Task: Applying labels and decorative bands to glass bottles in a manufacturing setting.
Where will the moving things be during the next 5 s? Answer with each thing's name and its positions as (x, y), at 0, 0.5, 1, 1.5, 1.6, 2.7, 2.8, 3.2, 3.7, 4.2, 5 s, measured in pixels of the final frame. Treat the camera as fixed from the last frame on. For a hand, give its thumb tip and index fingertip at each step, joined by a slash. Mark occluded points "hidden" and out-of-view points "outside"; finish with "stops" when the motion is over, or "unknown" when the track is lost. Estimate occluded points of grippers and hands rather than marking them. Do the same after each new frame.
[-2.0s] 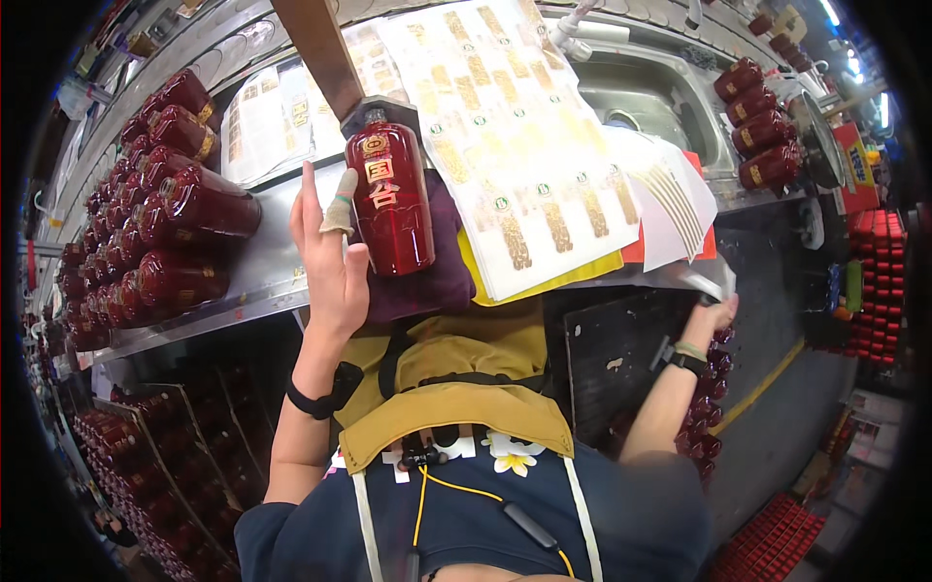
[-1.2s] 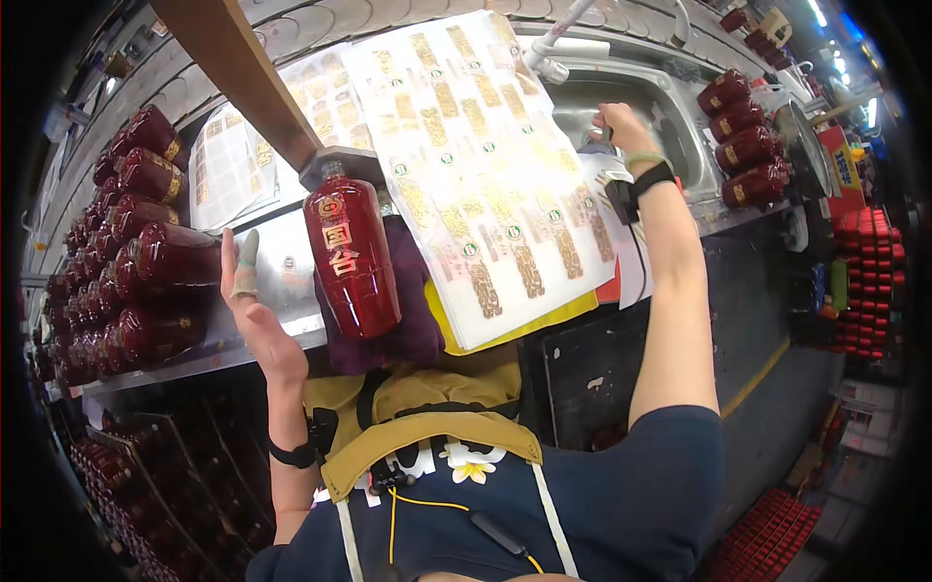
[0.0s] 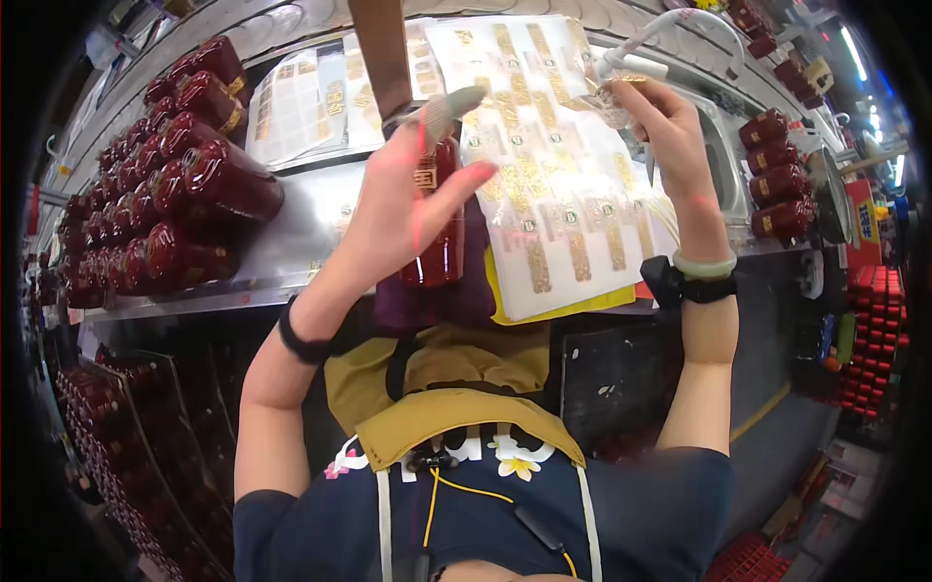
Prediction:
gold band decal with green emblem: (606, 96) (479, 177) (442, 285) (441, 232) (441, 232) (442, 235) (443, 235) (444, 235) (445, 235) (438, 234) (443, 228)
dark green squeegee card: (650, 157) (565, 181) (539, 254) (516, 227) (517, 228) (517, 230) (516, 230) (517, 230) (517, 230) (506, 185) (509, 224)
left hand: (464, 169)/(450, 102) (485, 152)/(493, 106) (414, 287)/(425, 227) (409, 231)/(391, 208) (406, 230)/(392, 213) (400, 231)/(388, 216) (400, 233)/(390, 213) (401, 231)/(385, 218) (403, 233)/(387, 213) (442, 247)/(392, 177) (422, 247)/(394, 181)
right hand: (617, 91)/(608, 92) (531, 125)/(518, 110) (480, 270)/(494, 267) (475, 229)/(486, 229) (473, 230)/(482, 230) (472, 229)/(479, 232) (472, 229)/(480, 232) (473, 229)/(480, 232) (471, 231)/(481, 232) (516, 187)/(502, 164) (461, 242)/(474, 190)

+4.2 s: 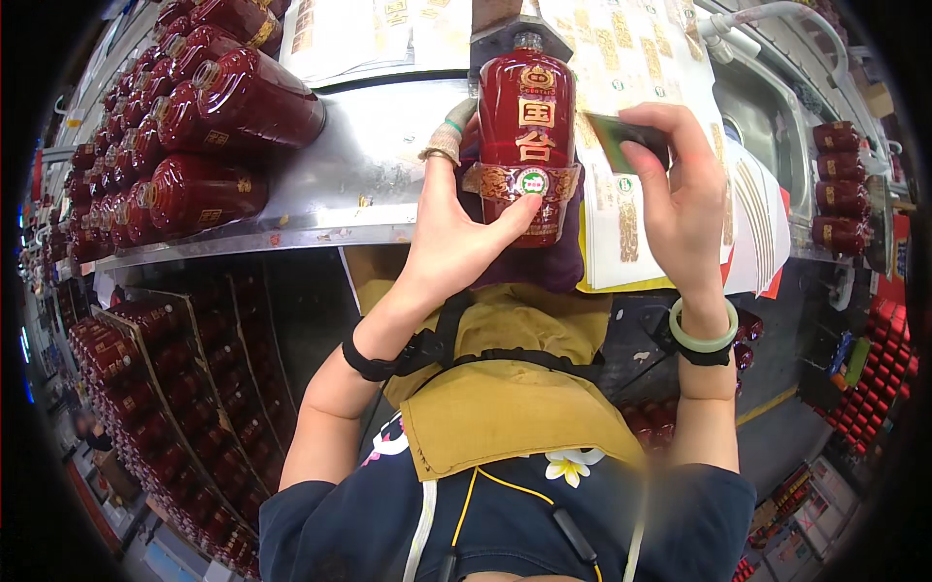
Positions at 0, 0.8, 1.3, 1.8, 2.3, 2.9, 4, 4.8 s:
dark green squeegee card: (626, 143) (613, 184) (607, 190) (518, 284) (605, 225) (602, 195) (591, 214) (612, 192)
left hand: (535, 200)/(476, 107) (513, 198)/(477, 111) (513, 202)/(472, 113) (513, 192)/(477, 110) (476, 174)/(466, 146) (491, 173)/(474, 154) (526, 249)/(503, 176) (530, 225)/(486, 136)
right hand: (636, 147)/(628, 117) (556, 197)/(572, 137) (553, 205)/(567, 140) (561, 297)/(543, 279) (534, 255)/(606, 149) (547, 202)/(584, 131) (527, 240)/(589, 135) (551, 193)/(579, 134)

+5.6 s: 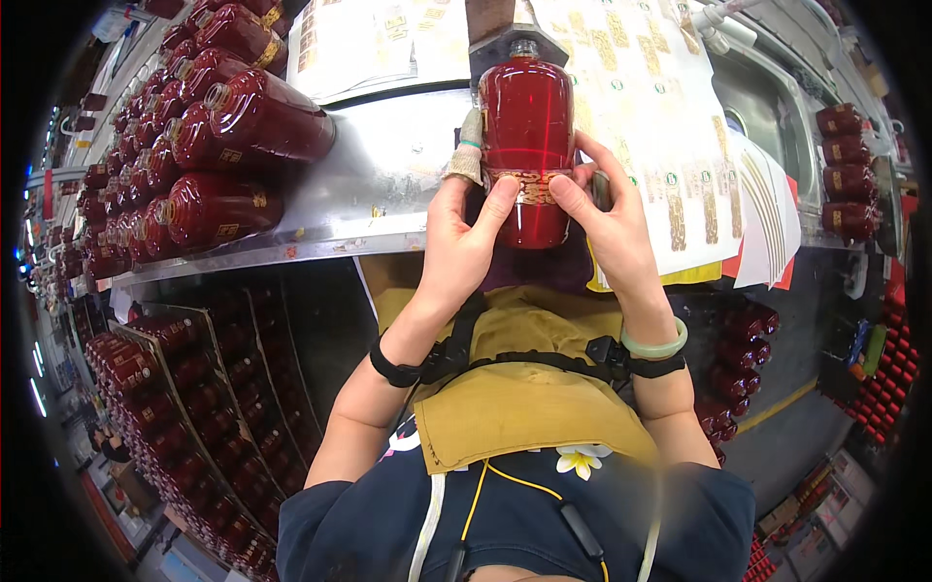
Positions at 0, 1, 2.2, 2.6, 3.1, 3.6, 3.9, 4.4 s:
dark green squeegee card: (599, 191) (598, 194) (536, 202) (543, 202) (543, 225) (533, 274) (537, 254) (534, 227)
left hand: (511, 177)/(507, 149) (522, 231)/(491, 152) (521, 224)/(479, 143) (525, 228)/(475, 143) (527, 229)/(479, 143) (521, 235)/(472, 143) (524, 232)/(477, 143) (515, 227)/(474, 145)
right hand: (548, 181)/(566, 137) (540, 187)/(560, 144) (569, 234)/(550, 226) (580, 232)/(561, 217) (586, 244)/(565, 234) (580, 272)/(564, 265) (581, 266)/(562, 257) (571, 253)/(552, 239)

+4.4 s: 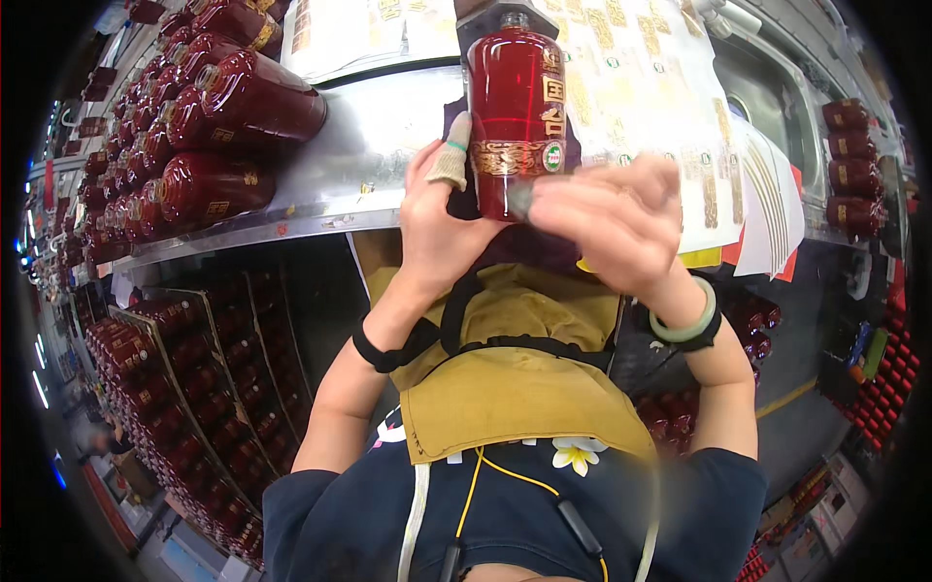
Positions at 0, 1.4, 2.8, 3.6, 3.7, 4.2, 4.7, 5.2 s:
dark green squeegee card: (521, 199) (516, 196) (492, 245) (559, 213) (552, 176) (656, 128) (548, 104) (519, 175)
left hand: (507, 204)/(464, 119) (513, 209)/(481, 135) (491, 217)/(458, 131) (489, 213)/(494, 183) (490, 212)/(481, 176) (524, 202)/(550, 154) (510, 204)/(479, 123) (508, 208)/(480, 135)
right hand: (561, 228)/(539, 212) (553, 184)/(539, 169) (527, 192)/(511, 186) (571, 230)/(563, 220) (572, 211)/(566, 195) (648, 127)/(670, 107) (583, 123)/(571, 110) (545, 190)/(527, 178)

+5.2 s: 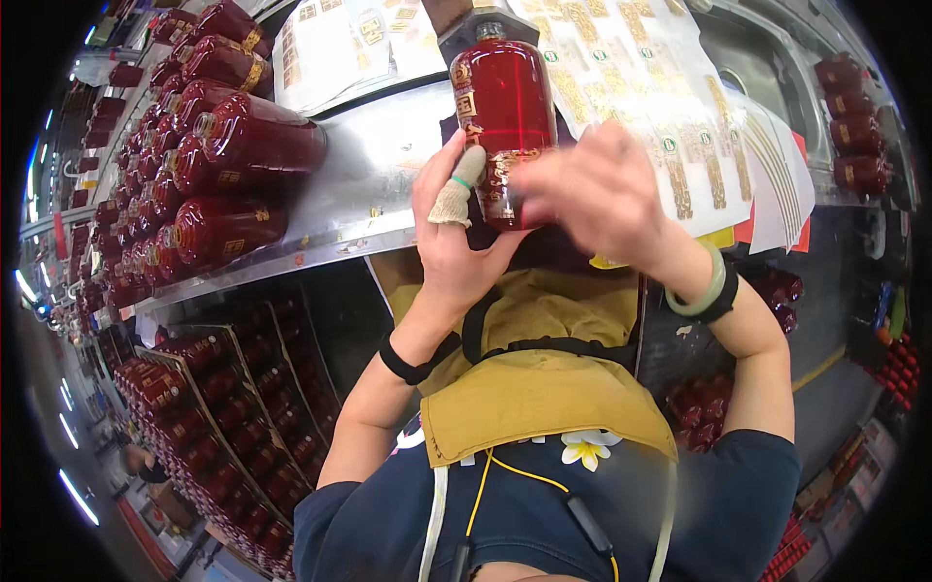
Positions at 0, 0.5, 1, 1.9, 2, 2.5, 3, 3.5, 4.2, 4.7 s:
gold band decal with green emblem: (505, 169) (529, 164) (521, 166) (511, 168) (514, 168) (506, 170) (523, 167) (542, 164) stops
dark green squeegee card: (517, 183) (540, 108) (547, 164) (540, 149) (543, 140) (554, 164) (516, 176) (610, 50) (636, 107) (653, 130)
left hand: (514, 215)/(475, 148) (526, 204)/(527, 147) (517, 218)/(500, 145) (526, 208)/(492, 151) (526, 209)/(492, 149) (517, 208)/(470, 133) (527, 213)/(460, 130) (429, 72)/(367, 42) (406, 15)/(360, 36) (414, 69)/(364, 74)
right hand: (545, 194)/(525, 185) (573, 118)/(567, 106) (572, 174)/(570, 164) (547, 209)/(535, 193) (556, 192)/(545, 176) (573, 197)/(554, 184) (540, 170)/(532, 148) (608, 42)/(614, 24) (640, 100)/(651, 91) (658, 126)/(668, 116)

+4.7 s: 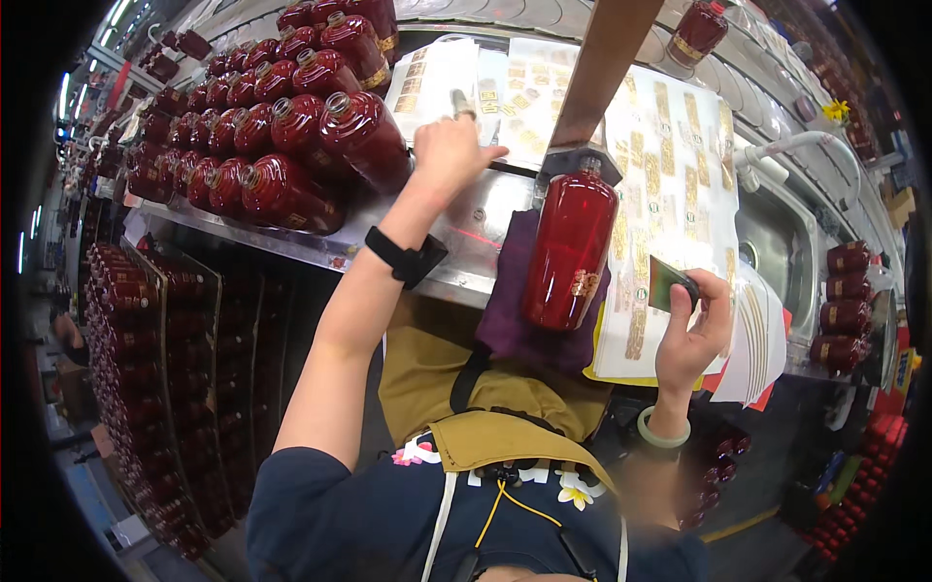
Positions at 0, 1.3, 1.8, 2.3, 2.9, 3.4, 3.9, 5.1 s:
gold band decal with green emblem: (585, 284) hidden hidden (533, 269) (533, 272) (534, 270) hidden hidden
dark green squeegee card: (671, 285) (622, 333) (629, 251) (623, 267) (626, 265) (621, 267) (592, 298) (624, 253)
left hand: (505, 152)/(461, 133) (584, 264)/(591, 186) (576, 221)/(551, 170) (566, 218)/(545, 175) (570, 220)/(547, 182) (568, 221)/(548, 185) (573, 234)/(548, 185) (567, 223)/(545, 181)
right hand: (676, 283)/(686, 278) (590, 306)/(605, 284) (584, 233)/(613, 199) (590, 227)/(609, 199) (589, 231)/(609, 200) (617, 235)/(626, 209) (595, 275)/(600, 260) (588, 234)/(600, 242)

